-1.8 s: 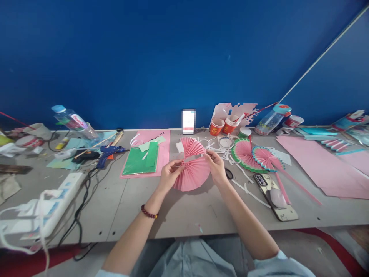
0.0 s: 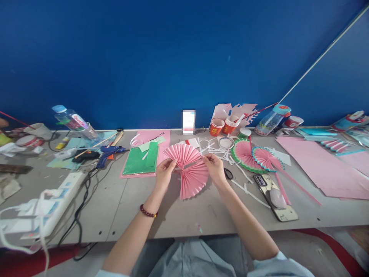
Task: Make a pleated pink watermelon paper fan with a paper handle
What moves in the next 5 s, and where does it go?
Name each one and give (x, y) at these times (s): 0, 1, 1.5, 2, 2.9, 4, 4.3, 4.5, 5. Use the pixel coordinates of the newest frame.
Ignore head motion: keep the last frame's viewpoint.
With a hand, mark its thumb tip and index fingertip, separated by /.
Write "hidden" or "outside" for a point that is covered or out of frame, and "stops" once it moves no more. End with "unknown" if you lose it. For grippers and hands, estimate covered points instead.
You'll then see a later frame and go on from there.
pleated pink watermelon paper fan: (187, 168) (186, 168) (184, 168) (185, 169) (191, 182) stops
left hand: (177, 160)/(176, 161) (185, 165)/(184, 164) (179, 161)/(182, 163) (176, 159)/(184, 164) (193, 174)/(197, 181) (198, 174)/(199, 183) (195, 178)/(199, 185) (195, 173)/(198, 180) (196, 175)/(198, 181)
right hand: (202, 156)/(203, 159) (201, 157)/(201, 159) (202, 157)/(200, 159) (200, 158)/(200, 160) (192, 167)/(191, 174) (192, 165)/(197, 167) stops

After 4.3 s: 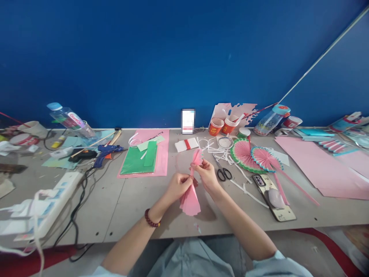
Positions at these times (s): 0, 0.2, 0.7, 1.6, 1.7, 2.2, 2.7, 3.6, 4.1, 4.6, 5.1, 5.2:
pleated pink watermelon paper fan: (191, 185) (192, 185) (191, 184) (193, 183) (194, 179) (188, 169) (186, 164) (183, 164) (185, 165) stops
left hand: (194, 178)/(198, 185) (194, 174)/(198, 180) (195, 175)/(197, 181) (194, 172)/(198, 177) (193, 173)/(197, 175) (186, 168)/(187, 169) (179, 162)/(179, 161) (176, 161)/(177, 161) (180, 165)/(179, 164) stops
right hand: (192, 164)/(197, 166) (191, 164)/(195, 167) (192, 164)/(198, 167) (192, 163)/(194, 166) (192, 162)/(192, 167) (199, 157)/(200, 159) (195, 160)/(197, 159) (200, 159)/(200, 159) (202, 156)/(203, 153) (202, 156)/(203, 153) (202, 156)/(203, 155) (202, 156)/(203, 156)

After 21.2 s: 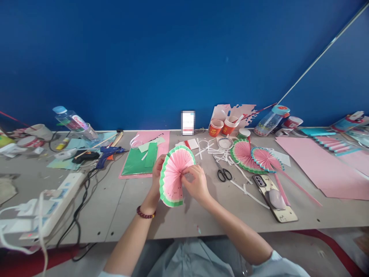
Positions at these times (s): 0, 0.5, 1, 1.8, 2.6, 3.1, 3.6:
right hand: (184, 176)/(182, 177) (184, 177)/(181, 176) (184, 177)/(181, 177) (188, 172)/(185, 173) (186, 173)/(182, 177) (184, 175)/(181, 178) (190, 169)/(186, 170)

